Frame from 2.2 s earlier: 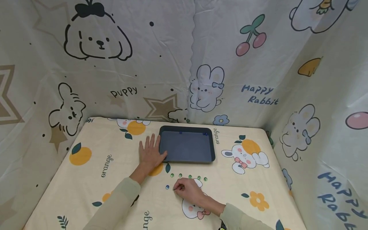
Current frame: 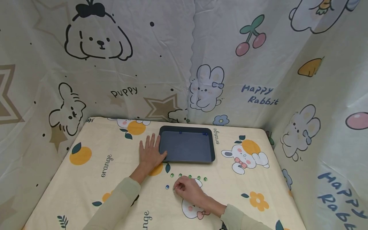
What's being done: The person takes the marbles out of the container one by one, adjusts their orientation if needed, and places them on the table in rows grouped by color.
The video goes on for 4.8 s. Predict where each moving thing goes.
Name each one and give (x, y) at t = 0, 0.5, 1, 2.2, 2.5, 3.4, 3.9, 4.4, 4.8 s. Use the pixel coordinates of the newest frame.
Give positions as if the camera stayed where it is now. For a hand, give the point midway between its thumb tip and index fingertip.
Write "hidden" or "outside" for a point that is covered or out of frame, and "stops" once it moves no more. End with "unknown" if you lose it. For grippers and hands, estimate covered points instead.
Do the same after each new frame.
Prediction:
blue glass marble: (204, 134) (204, 134) hidden hidden hidden hidden hidden (194, 150) (192, 161)
right hand: (175, 186) (183, 160) (194, 142) (203, 133) (203, 133) (200, 137) (196, 139) (193, 149) (191, 160)

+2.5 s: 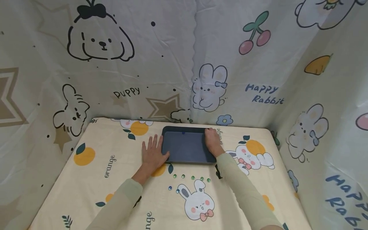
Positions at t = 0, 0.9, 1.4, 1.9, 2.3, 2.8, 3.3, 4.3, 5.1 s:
blue glass marble: hidden hidden hidden (197, 150) (195, 162) (189, 178) (189, 189) (189, 193) (190, 193)
right hand: (206, 133) (203, 137) (199, 140) (196, 149) (194, 160) (188, 176) (189, 188) (188, 192) (189, 192)

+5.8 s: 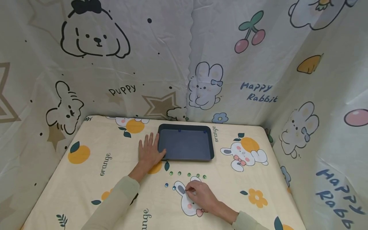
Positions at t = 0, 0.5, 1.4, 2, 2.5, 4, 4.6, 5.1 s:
blue glass marble: (179, 130) (179, 130) (179, 130) (178, 131) hidden (194, 157) (196, 181) (195, 188)
right hand: (186, 188) (189, 163) (181, 130) (178, 131) (182, 132) (193, 156) (195, 181) (195, 186)

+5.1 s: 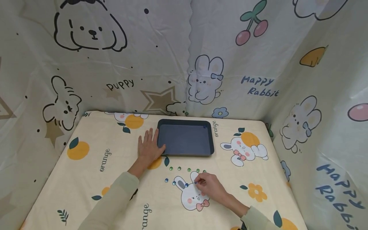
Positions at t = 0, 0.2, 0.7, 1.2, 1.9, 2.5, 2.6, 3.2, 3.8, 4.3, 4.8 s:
blue glass marble: (205, 127) (205, 127) (205, 127) (205, 127) (205, 127) hidden hidden hidden hidden (202, 131) (205, 148)
right hand: (195, 182) (195, 182) (195, 184) (195, 184) (200, 162) (203, 131) (202, 129) (203, 126) (202, 127) (201, 131) (204, 148)

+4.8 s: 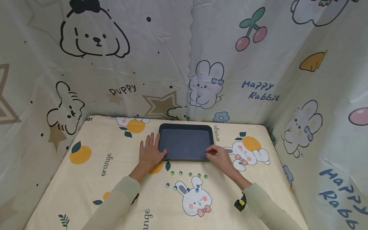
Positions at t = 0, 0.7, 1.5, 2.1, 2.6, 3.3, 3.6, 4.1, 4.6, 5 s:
blue glass marble: (206, 152) (205, 179) (204, 189) stops
right hand: (205, 152) (204, 178) (204, 185) stops

